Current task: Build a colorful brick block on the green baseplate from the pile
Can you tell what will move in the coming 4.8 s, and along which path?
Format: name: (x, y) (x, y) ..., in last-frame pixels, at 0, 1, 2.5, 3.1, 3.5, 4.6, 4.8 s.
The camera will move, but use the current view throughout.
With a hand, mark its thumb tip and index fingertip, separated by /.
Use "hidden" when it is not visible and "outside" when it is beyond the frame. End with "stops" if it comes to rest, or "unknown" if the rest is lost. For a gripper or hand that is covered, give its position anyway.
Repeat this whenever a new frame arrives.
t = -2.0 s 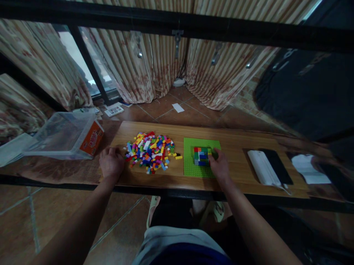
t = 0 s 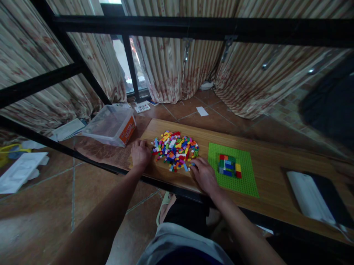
small pale blue brick: (193, 165) hidden (236, 162) (233, 168) (228, 167) (232, 169) hidden
right hand: (193, 166)/(188, 164) (194, 153)/(189, 152) (239, 163)/(236, 161) (234, 168)/(232, 166) (230, 169)/(227, 166) (234, 169)/(232, 167) (232, 169)/(233, 168)

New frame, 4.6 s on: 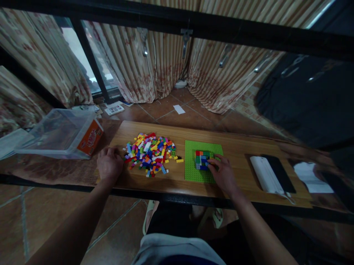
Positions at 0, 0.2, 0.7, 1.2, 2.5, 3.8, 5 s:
right hand: (209, 164)/(207, 162) (207, 164)/(208, 163) (208, 165)/(206, 164) (210, 165)/(208, 164) (204, 168)/(204, 168) (206, 167)/(205, 168) (217, 161)/(214, 160)

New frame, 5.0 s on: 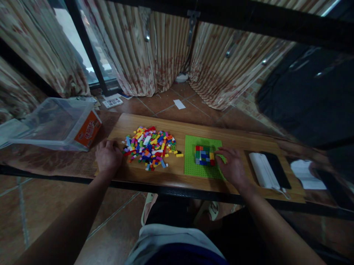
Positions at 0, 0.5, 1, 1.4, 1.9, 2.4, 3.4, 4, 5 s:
right hand: (216, 156)/(213, 155) (211, 158)/(214, 151) (210, 159)/(212, 151) (210, 159)/(212, 150) (219, 162)/(219, 156) (182, 166)/(177, 164) (170, 159)/(167, 162) (210, 157)/(205, 153) (209, 157)/(208, 158)

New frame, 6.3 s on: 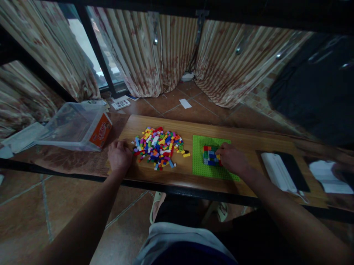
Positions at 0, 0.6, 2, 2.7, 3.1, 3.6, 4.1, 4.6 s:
right hand: (222, 157)/(215, 158) (220, 155)/(221, 151) (221, 154)/(222, 150) (196, 160)/(193, 157) (184, 155)/(180, 153) (181, 144)/(178, 141) (174, 143)/(170, 141) (177, 147)/(173, 144)

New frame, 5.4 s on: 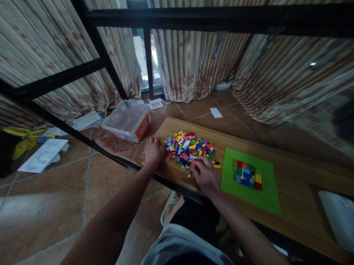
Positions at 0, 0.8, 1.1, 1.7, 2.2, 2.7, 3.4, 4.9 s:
small orange brick: hidden (213, 162) (215, 163) (215, 165) (216, 169) (217, 169) (214, 169) (218, 193)
left hand: (159, 145)/(160, 141) (159, 144)/(161, 140) (158, 145)/(160, 141) (159, 145)/(161, 140) (159, 145)/(161, 140) (159, 144)/(161, 140) (159, 145)/(161, 140) (224, 198)/(221, 199)
right hand: (192, 167)/(190, 165) (213, 166)/(210, 163) (214, 165)/(212, 163) (214, 168)/(213, 162) (219, 165)/(214, 162) (220, 165)/(215, 164) (212, 171)/(210, 165) (226, 196)/(219, 184)

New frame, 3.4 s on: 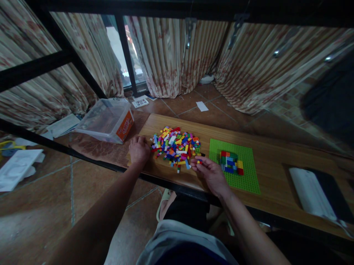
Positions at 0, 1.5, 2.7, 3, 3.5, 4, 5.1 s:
small orange brick: (199, 162) (202, 184) (202, 181) (187, 172) (191, 171) (214, 177) (235, 158)
small dark blue brick: hidden (206, 184) (208, 177) (203, 152) hidden hidden hidden
left hand: (144, 144)/(146, 139) (207, 189)/(205, 190) (202, 180)/(205, 178) (192, 174)/(192, 174) (193, 170)/(189, 167) (215, 180)/(209, 171) (204, 183)/(202, 179)
right hand: (196, 164)/(195, 158) (209, 186)/(203, 176) (211, 170)/(207, 172) (203, 145)/(202, 146) (198, 155)/(193, 152) (217, 179)/(212, 173) (238, 160)/(233, 161)

